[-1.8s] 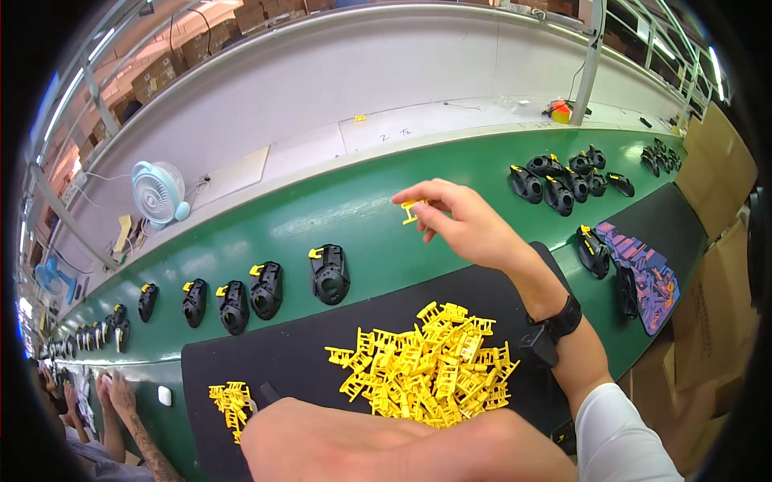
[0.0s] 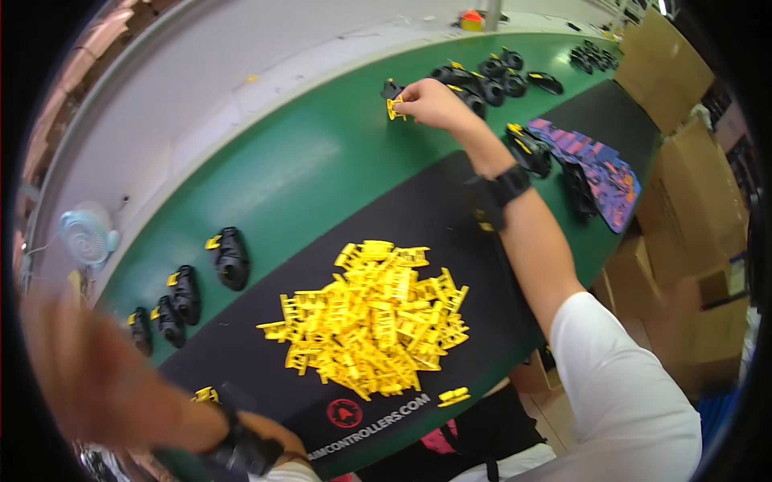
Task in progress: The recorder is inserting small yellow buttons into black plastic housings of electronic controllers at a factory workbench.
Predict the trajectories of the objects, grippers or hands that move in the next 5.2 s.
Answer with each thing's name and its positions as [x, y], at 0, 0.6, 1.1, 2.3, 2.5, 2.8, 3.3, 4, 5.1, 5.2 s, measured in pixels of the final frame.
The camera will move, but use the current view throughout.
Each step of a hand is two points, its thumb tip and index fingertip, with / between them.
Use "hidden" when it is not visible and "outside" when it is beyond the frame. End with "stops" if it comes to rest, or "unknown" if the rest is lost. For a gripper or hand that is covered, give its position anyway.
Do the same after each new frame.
black plastic housing: [394, 95] [234, 153] [272, 137] [262, 139] [266, 140] [270, 142] [256, 151] [242, 168] [204, 280] [204, 280]
yellow plastic button piece: [396, 107] [304, 118] [292, 115] [288, 112] [286, 115] [283, 128] [280, 137] [265, 165] hidden hidden
yellow plastic button piece: hidden hidden hidden hidden hidden hidden hidden hidden [296, 292] [278, 257]
right hand: [387, 108]/[393, 107] [305, 122]/[301, 115] [306, 102]/[299, 90] [301, 94]/[294, 83] [301, 99]/[295, 90] [301, 110]/[297, 100] [291, 121]/[285, 110] [269, 168]/[269, 142] [308, 286]/[296, 283] [286, 246]/[274, 242]

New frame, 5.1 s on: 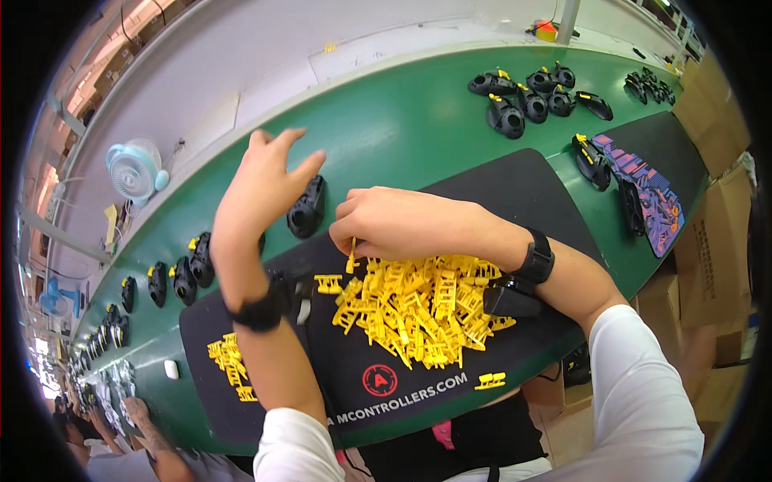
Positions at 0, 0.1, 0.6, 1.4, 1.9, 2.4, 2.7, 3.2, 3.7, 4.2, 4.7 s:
black plastic housing: [504, 117] [504, 117] [504, 117] [504, 117] [484, 129] [485, 136] [418, 85] [361, 132] [393, 112] [392, 113] [386, 125]
yellow plastic button piece: [352, 255] [348, 214] hidden hidden [481, 118] [481, 126] [457, 76] [397, 95] [398, 98] [394, 102] [395, 119]
left hand: [319, 167]/[301, 136] [353, 249]/[365, 176] outside [238, 476]/[230, 463] [149, 379]/[144, 312] [63, 261]/[92, 143] [339, 100]/[353, 97] [326, 104]/[357, 96] [376, 97]/[356, 65] [419, 130]/[352, 63] [375, 113]/[347, 65]
right hand: [365, 252]/[353, 247] [358, 205]/[346, 199] unknown

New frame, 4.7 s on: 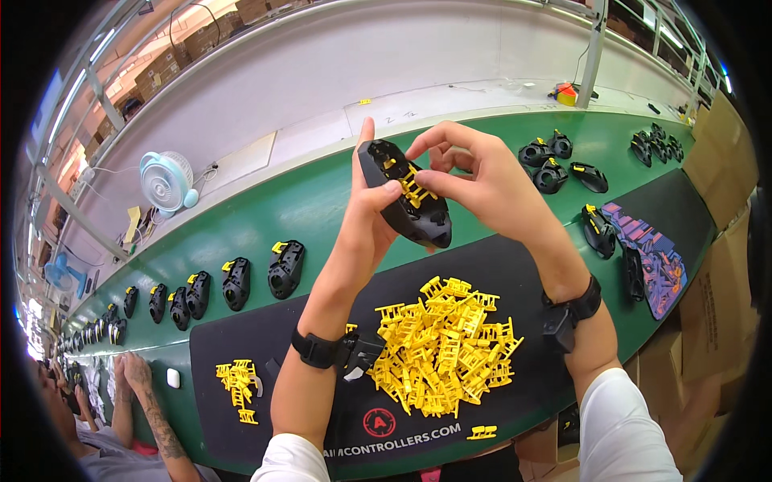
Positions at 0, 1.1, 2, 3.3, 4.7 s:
black plastic housing: [407, 193] [356, 206] [322, 268] stops
black plastic housing: [466, 167] [466, 167] [462, 160] [394, 177] [380, 199]
yellow plastic button piece: hidden hidden [446, 183] [410, 169] [397, 189]
left hand: [398, 182]/[376, 127] [341, 166]/[378, 182] [363, 224]/[340, 206] [392, 208]/[368, 136] [329, 136]/[383, 110]
right hand: [419, 176]/[419, 158] [371, 246]/[375, 223] [451, 179]/[454, 174] [419, 169]/[415, 157] [399, 188]/[414, 173]

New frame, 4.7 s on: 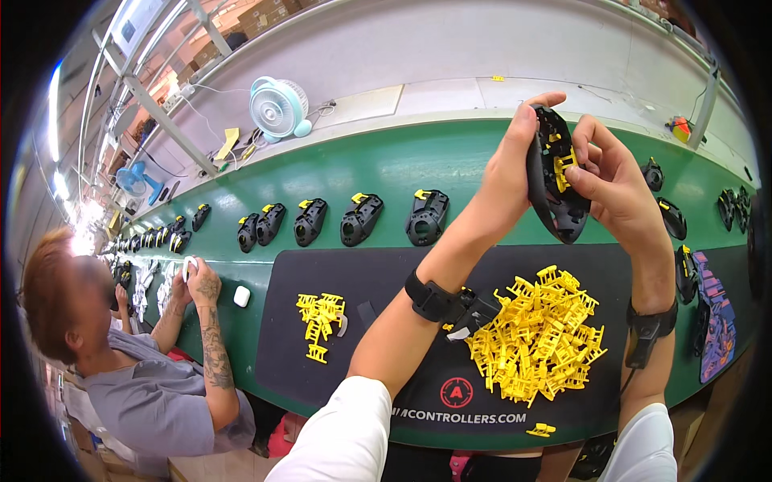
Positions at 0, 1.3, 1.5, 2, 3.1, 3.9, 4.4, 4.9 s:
black plastic housing: [556, 174] [469, 194] stops
black plastic housing: hidden hidden [589, 191] [517, 147] [567, 167] [563, 154] [572, 163] [566, 162]
yellow plastic button piece: hidden [572, 202] [575, 221] [576, 133] [562, 174] [562, 169] [564, 148] [560, 154]
left hand: [524, 100]/[559, 94] [472, 171]/[440, 161] [484, 171]/[455, 160] [501, 149]/[507, 140] [550, 181]/[541, 126] [548, 174]/[534, 112] [552, 178]/[546, 120] [549, 171]/[538, 117]
right hand: [568, 169]/[579, 160] [570, 209]/[577, 209] [584, 214]/[591, 214] [580, 135]/[573, 139] [569, 160]/[564, 149] [574, 164]/[573, 156] [576, 144]/[575, 137] [572, 150]/[572, 142]

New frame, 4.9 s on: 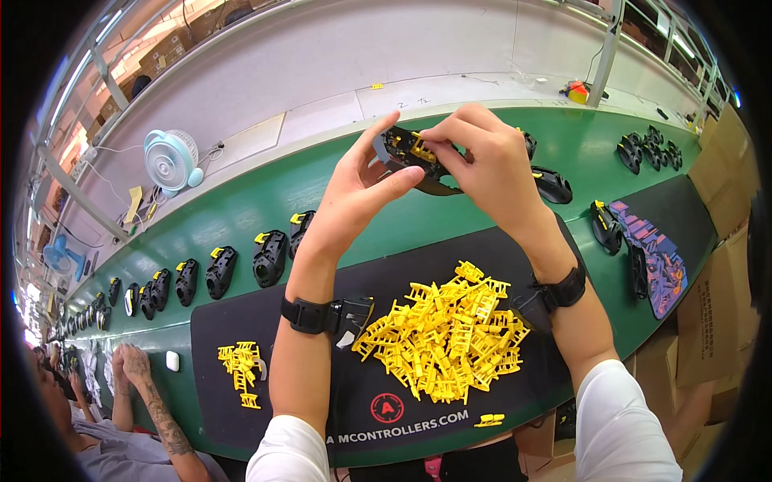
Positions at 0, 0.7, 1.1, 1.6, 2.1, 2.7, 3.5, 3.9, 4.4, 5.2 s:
black plastic housing: [417, 160] [397, 171] [398, 183] [365, 188] [325, 200] [386, 230] stops
black plastic housing: [529, 171] [529, 171] [529, 171] [529, 171] [529, 171] [511, 203] [463, 278] [472, 301] [465, 304] [441, 327]
yellow plastic button piece: [423, 151] [395, 167] [401, 182] [388, 184] [338, 205] hidden hidden hidden hidden hidden
yellow plastic button piece: [360, 303] [360, 303] [360, 303] [360, 303] [360, 303] [428, 164] [476, 274] [473, 283] [468, 288] [466, 306]
left hand: [414, 172]/[398, 119] [357, 126]/[372, 108] [357, 121]/[407, 116] [337, 121]/[393, 141] [333, 164]/[346, 176] [392, 199]/[371, 179] [458, 313]/[411, 240] [484, 350]/[417, 258] [479, 348]/[415, 262] [385, 299]/[436, 284]
right hand: [436, 144]/[434, 135] [415, 162]/[401, 144] [410, 180]/[408, 175] [395, 211]/[398, 178] [362, 261]/[362, 224] [439, 160]/[419, 155] [481, 279]/[478, 268] [478, 289]/[483, 277] [472, 296]/[478, 284] [465, 372]/[471, 341]

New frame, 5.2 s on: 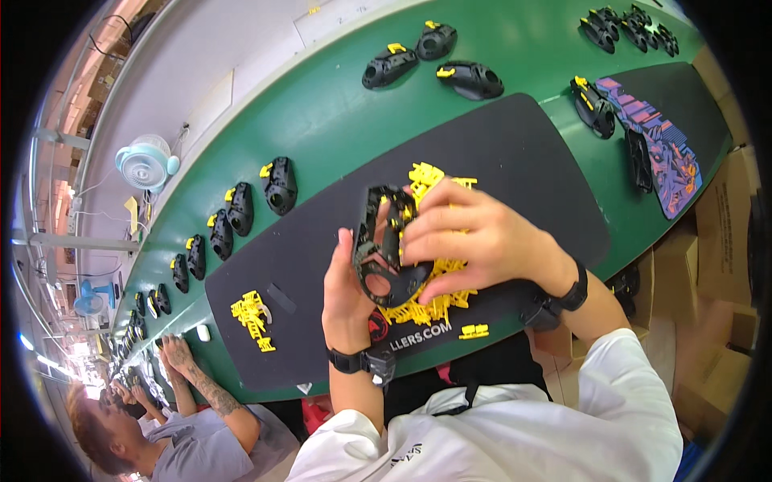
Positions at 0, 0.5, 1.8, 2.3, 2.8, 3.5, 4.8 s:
black plastic housing: [388, 246] [330, 199] [294, 162] [294, 162] [294, 162] [294, 162] hidden
black plastic housing: [390, 66] [390, 66] [402, 195] [414, 215] [399, 219] [386, 221] [314, 147]
yellow plastic button piece: hidden [430, 174] [413, 184] [411, 191] [408, 204] [398, 206] hidden
left hand: [327, 229]/[384, 198] [335, 189]/[308, 160] [415, 235]/[369, 160] [435, 255]/[384, 181] [396, 237]/[354, 167] [328, 201]/[385, 179] [328, 122]/[295, 115]
right hand: [423, 290]/[417, 259] [424, 186]/[418, 162] [429, 179]/[425, 167] [428, 194]/[426, 182] [426, 203]/[416, 193] [421, 259]/[412, 231] [416, 179]/[420, 171]

